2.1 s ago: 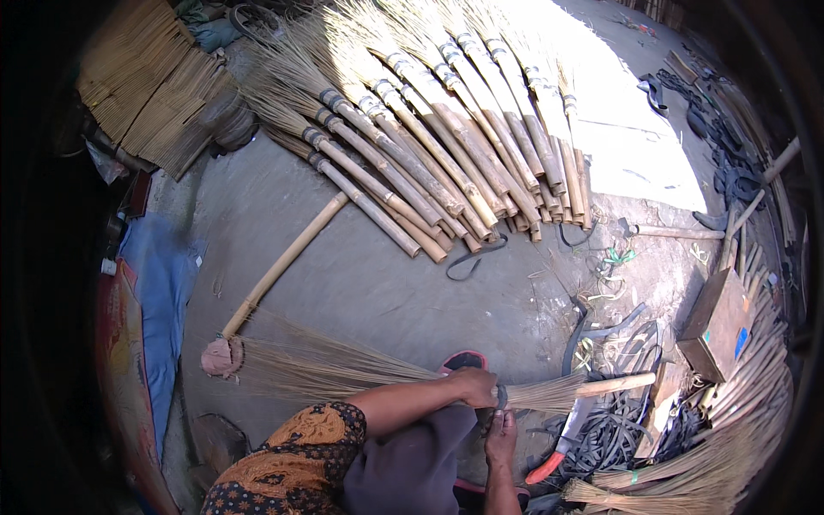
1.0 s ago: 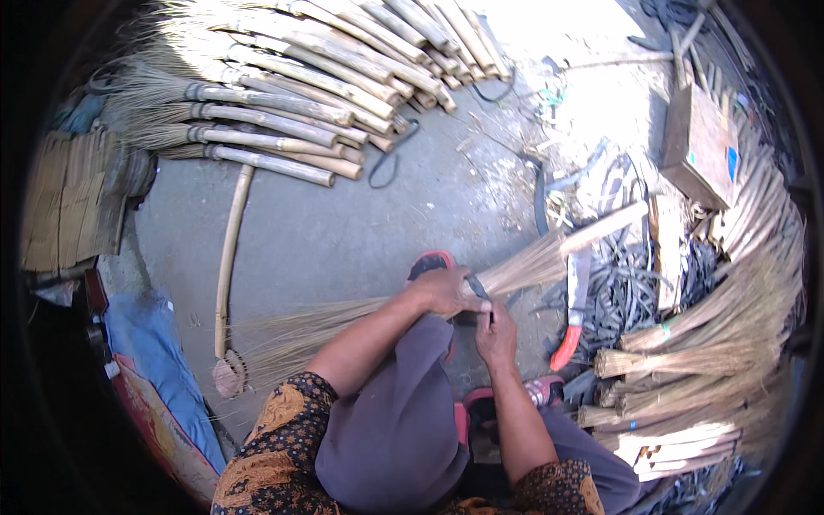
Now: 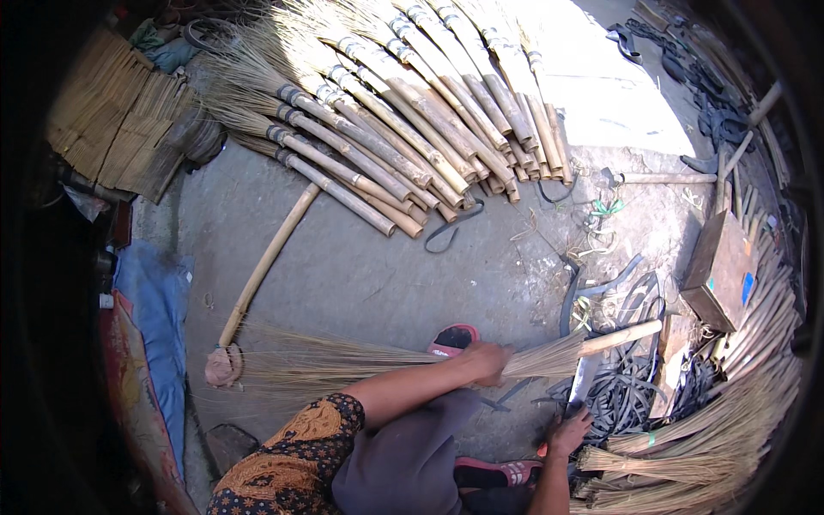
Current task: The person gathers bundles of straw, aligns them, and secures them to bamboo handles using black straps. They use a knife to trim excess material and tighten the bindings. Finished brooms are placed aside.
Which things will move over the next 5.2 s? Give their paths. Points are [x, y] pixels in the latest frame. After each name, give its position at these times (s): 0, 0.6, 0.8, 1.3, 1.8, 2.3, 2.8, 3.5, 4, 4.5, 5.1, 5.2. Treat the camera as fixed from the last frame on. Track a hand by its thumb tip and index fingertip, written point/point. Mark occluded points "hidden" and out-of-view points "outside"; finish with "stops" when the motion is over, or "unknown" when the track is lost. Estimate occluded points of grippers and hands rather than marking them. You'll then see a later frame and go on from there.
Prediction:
knife with red-orange handle: [575, 399] [587, 422] [592, 407] [547, 402] [585, 401] [558, 398] [532, 403] [536, 399] [550, 397] [567, 402] [580, 405] [581, 404]
short gray-black strap scrap: hidden [569, 422] [576, 411] [534, 430] [575, 404] [538, 421] [524, 429] [527, 427] [543, 417] [568, 421] [561, 410] [561, 410]
left hand: [500, 383]/[505, 357] [491, 380]/[492, 352] [490, 378]/[489, 355] [494, 380]/[493, 357] [491, 382]/[490, 357] [490, 382]/[484, 353] [492, 384]/[491, 359] [489, 381]/[485, 355] [492, 384]/[495, 362] [489, 381]/[492, 356] [490, 381]/[484, 356] [489, 383]/[485, 360]
right hand: [558, 419]/[585, 409] [569, 430]/[578, 423] [580, 419]/[587, 411] [559, 414]/[560, 410] [561, 420]/[564, 414] [548, 417]/[551, 413] [537, 421]/[539, 411] [533, 418]/[534, 414] [542, 418]/[543, 415] [560, 412]/[566, 409] [553, 416]/[555, 417] [559, 415]/[560, 418]

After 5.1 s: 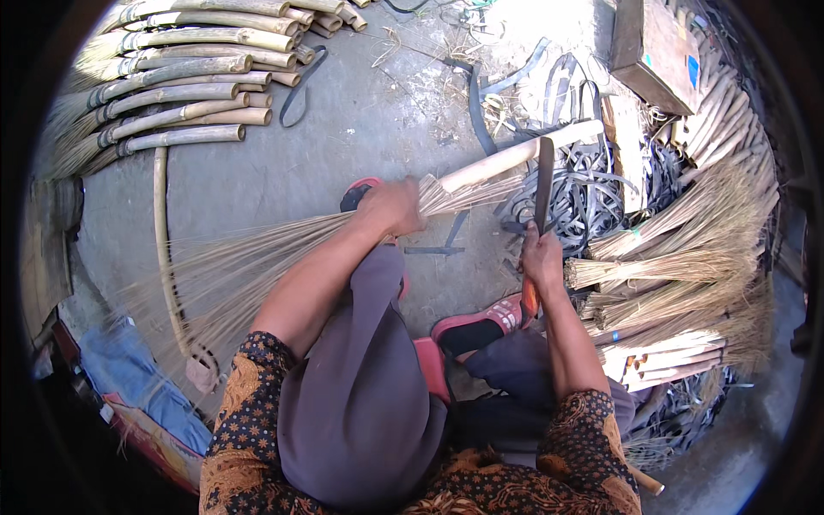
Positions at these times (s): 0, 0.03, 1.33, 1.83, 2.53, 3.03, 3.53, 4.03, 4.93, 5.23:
knife with red-orange handle: [541, 219] [541, 217] [465, 233] [484, 229] [460, 232] [456, 227] [482, 224] [467, 222] stops
short gray-black strap scrap: [521, 229] [522, 229] hidden [480, 246] [474, 273] [465, 268] [477, 243] [472, 257] [459, 254] [465, 247]
left hand: [424, 228]/[406, 204] [425, 230]/[409, 208] [425, 231]/[413, 206] [434, 233]/[422, 214] [431, 232]/[420, 212] [429, 228]/[416, 204] [429, 226]/[410, 204] [422, 221]/[402, 199] [429, 229]/[421, 212] [417, 219]/[405, 200]
right hand: [515, 240]/[518, 239] [521, 236]/[525, 239] [471, 257]/[474, 255] [479, 253]/[479, 248] [468, 257]/[469, 251] [467, 251]/[470, 249] [470, 247]/[472, 243] [468, 253]/[469, 246] [465, 249]/[468, 252] [463, 245]/[465, 243]

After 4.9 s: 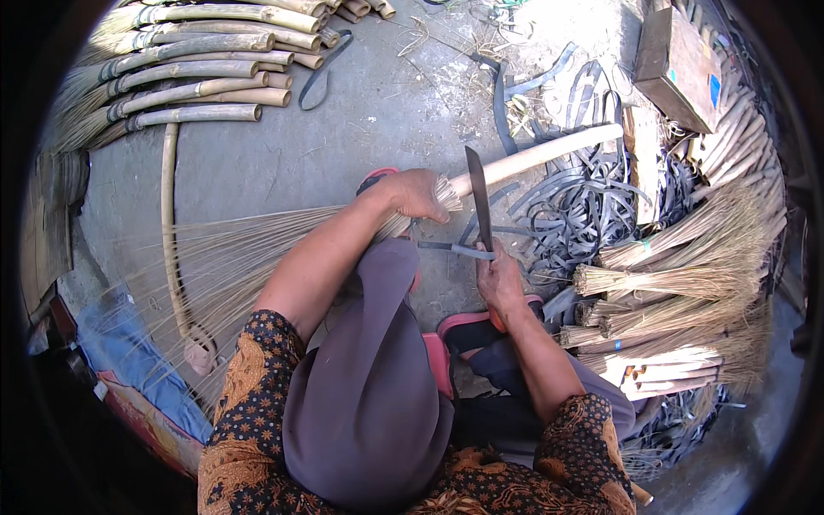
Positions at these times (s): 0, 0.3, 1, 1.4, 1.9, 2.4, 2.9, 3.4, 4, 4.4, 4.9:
straw broom with bamboo handle: [409, 201] [405, 197] [403, 203] [410, 214] [398, 219] [410, 203] [405, 203] [400, 200] [403, 203] [403, 204] [399, 208]
knife with red-orange handle: [484, 223] [481, 219] [516, 235] [542, 229] stops
black rubber strap: hidden hidden hidden hidden hidden hidden hidden [585, 232] [599, 214] [464, 204] [447, 213]
short gray-black strap scrap: [472, 252] [479, 246] [498, 254] hidden hidden hidden hidden hidden hidden hidden hidden
left hand: [445, 224]/[437, 206] [433, 213]/[422, 193] [451, 192]/[433, 190] [456, 227]/[446, 202] [401, 252]/[390, 196] [432, 213]/[422, 191] [424, 207]/[418, 190] [417, 205]/[414, 192] [436, 211]/[424, 183] [437, 213]/[425, 179] [436, 209]/[414, 165]
right hand: [479, 247]/[482, 250] [477, 243]/[479, 241] [497, 245]/[492, 247] [522, 234]/[560, 185] [453, 215]/[443, 187] [447, 203]/[442, 172] [448, 192]/[442, 181] [583, 225]/[584, 240] [600, 214]/[593, 220] [459, 188]/[462, 195] [449, 195]/[448, 209]

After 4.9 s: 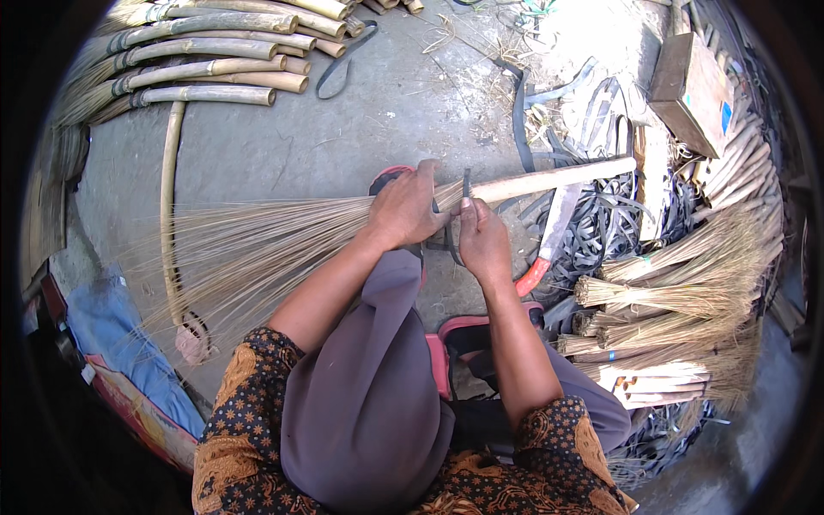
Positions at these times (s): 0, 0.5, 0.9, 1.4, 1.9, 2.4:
straw broom with bamboo handle: [412, 207] [412, 208] [412, 200] [419, 213] [423, 224] [412, 212]
black rubber strap: [461, 216] [453, 227] [463, 234] [454, 233] [460, 226] [443, 179]
left hand: [450, 211]/[430, 165] [445, 213]/[449, 172] [431, 201]/[429, 183] [440, 234]/[442, 202] [456, 258]/[452, 231] [439, 221]/[439, 199]
right hand: [465, 199]/[462, 212] [458, 194]/[448, 218] [469, 247]/[457, 257] [472, 248]/[472, 256] [474, 211]/[486, 176] [459, 164]/[457, 196]

